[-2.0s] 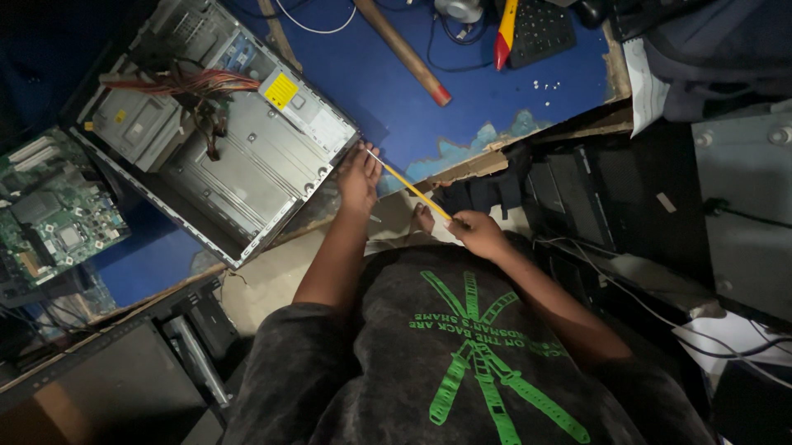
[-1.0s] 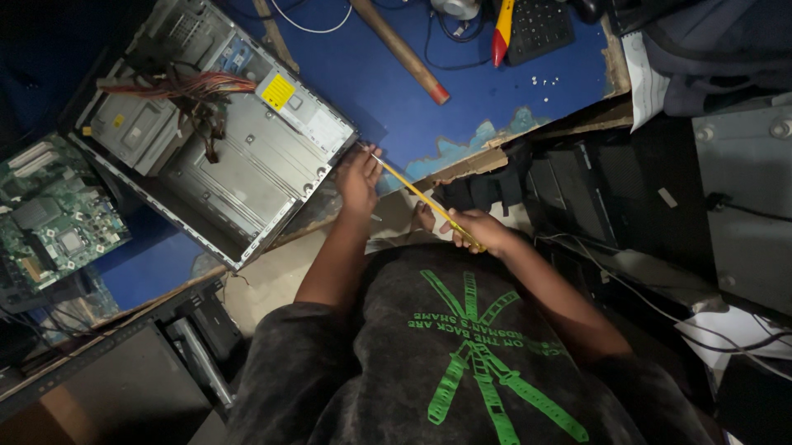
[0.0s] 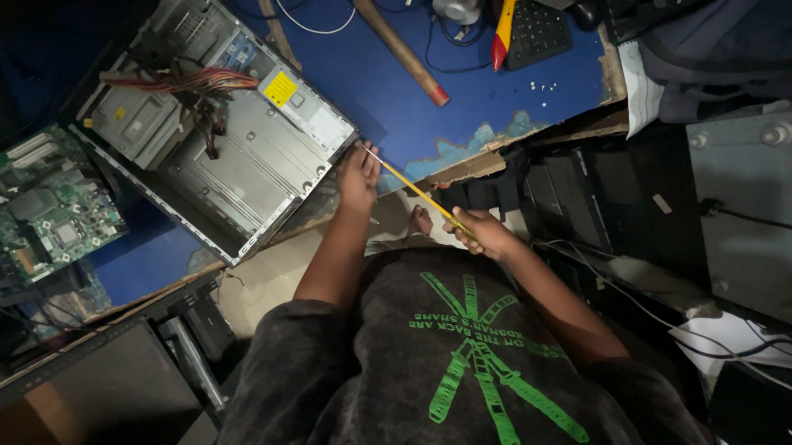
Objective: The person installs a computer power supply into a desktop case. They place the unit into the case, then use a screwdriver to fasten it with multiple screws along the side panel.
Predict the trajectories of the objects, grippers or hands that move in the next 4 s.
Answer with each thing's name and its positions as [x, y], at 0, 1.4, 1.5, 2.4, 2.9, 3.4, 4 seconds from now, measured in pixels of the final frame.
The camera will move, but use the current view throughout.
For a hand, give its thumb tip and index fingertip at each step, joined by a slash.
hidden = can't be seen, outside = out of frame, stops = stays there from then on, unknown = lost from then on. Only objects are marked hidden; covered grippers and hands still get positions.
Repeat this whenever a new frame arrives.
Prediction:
left hand: [359, 143]/[359, 137] [365, 147]/[360, 142] [367, 148]/[363, 145] [377, 152]/[373, 151] [383, 154]/[378, 158] [386, 156]/[377, 159] [385, 163]/[379, 157]
right hand: [457, 208]/[448, 231] [456, 211]/[454, 230] [456, 209]/[451, 230] [448, 217]/[445, 236] stops

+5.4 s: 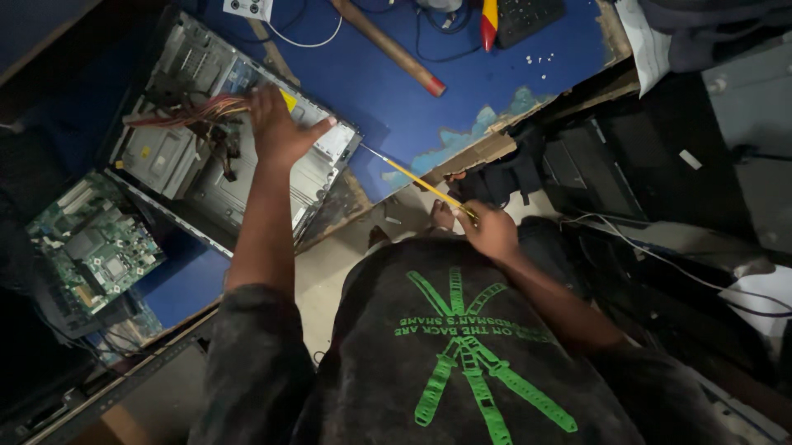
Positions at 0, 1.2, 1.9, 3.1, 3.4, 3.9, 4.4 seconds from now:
long yellow screwdriver: [423, 184] [419, 188] [425, 193] [411, 200] [407, 213] [392, 205] [403, 211]
small silver screw: hidden hidden hidden hidden hidden [453, 137] [435, 216]
left hand: [333, 117]/[267, 78] [334, 117]/[265, 79] [336, 132]/[286, 105] [425, 200]/[426, 194] [428, 201]/[427, 193] [418, 200]/[419, 189] [431, 217]/[440, 216]
right hand: [456, 212]/[465, 208] [445, 219]/[461, 222] [453, 235]/[459, 244] [519, 65]/[522, 49] [516, 59]/[519, 49] [457, 140]/[452, 135] [442, 218]/[436, 209]

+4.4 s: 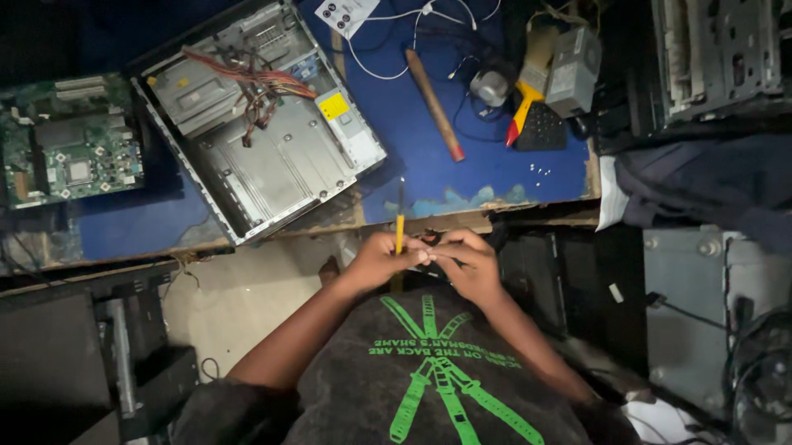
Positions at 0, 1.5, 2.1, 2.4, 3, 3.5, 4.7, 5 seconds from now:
long yellow screwdriver: [400, 237] [417, 247] [417, 252] [416, 257] [399, 253] [390, 241] stops
small silver screw: [427, 252] [361, 189] [367, 196] [368, 201] [367, 200] [358, 188] hidden hidden
left hand: [423, 252]/[429, 255] [351, 188]/[360, 184] [361, 196]/[366, 191] [362, 202]/[367, 198] [365, 199]/[367, 196] [361, 190]/[357, 182] [353, 197]/[348, 184] [357, 202]/[353, 184]
right hand: [433, 255]/[433, 246] [456, 294]/[451, 291] [459, 300]/[455, 298] [458, 305]/[453, 307] [425, 293]/[420, 305] [411, 278]/[410, 289] [410, 282]/[411, 299] [410, 285]/[409, 298]

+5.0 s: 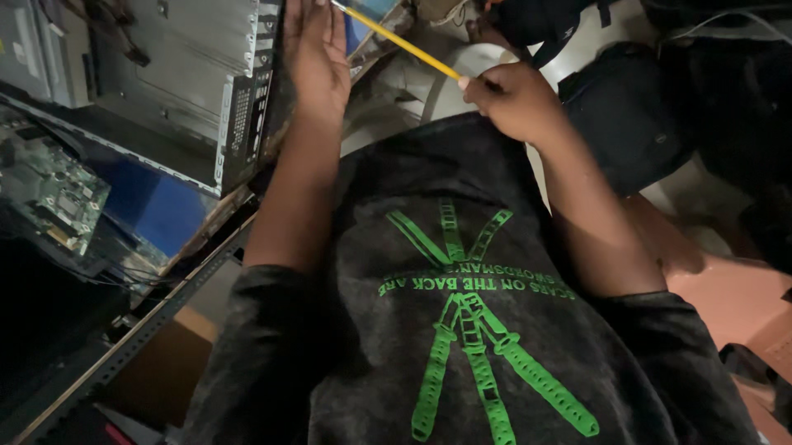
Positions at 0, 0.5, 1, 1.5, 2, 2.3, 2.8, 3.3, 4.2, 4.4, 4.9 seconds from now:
long yellow screwdriver: [398, 41] [389, 40] [384, 43] [384, 44] [389, 45] [385, 43] [389, 42] [401, 39] [414, 34] [410, 25] [416, 25]
left hand: [319, 7]/outside [318, 10]/outside [312, 18]/outside [312, 18]/outside [314, 17]/outside [313, 16]/outside [314, 14]/outside [336, 11]/[330, 1] outside outside outside
right hand: [461, 84]/[474, 103] [452, 82]/[478, 98] [448, 82]/[476, 100] [453, 83]/[482, 103] [459, 68]/[465, 102] [456, 66]/[465, 100] [454, 84]/[473, 89] [470, 67]/[481, 81] [474, 51]/[482, 89] [477, 57]/[490, 74] [481, 61]/[493, 76]

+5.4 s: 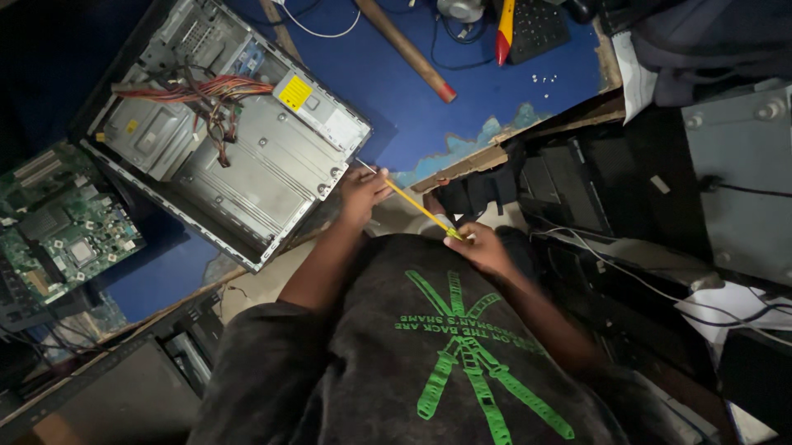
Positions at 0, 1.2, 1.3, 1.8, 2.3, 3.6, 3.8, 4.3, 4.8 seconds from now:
left hand: [384, 171]/[378, 169] [385, 175]/[381, 168] [383, 187]/[380, 177] [364, 211]/[362, 200] [370, 165]/[370, 160] [369, 166]/[369, 161] [369, 165]/[369, 163] [373, 164]/[372, 165] [376, 169]/[372, 169]
right hand: [451, 235]/[457, 241] [446, 235]/[454, 238] [445, 234]/[454, 237] [449, 237]/[455, 243] [442, 238]/[451, 247] [443, 238]/[442, 250] [440, 239]/[443, 243] [438, 231]/[445, 240] [449, 230]/[453, 242]

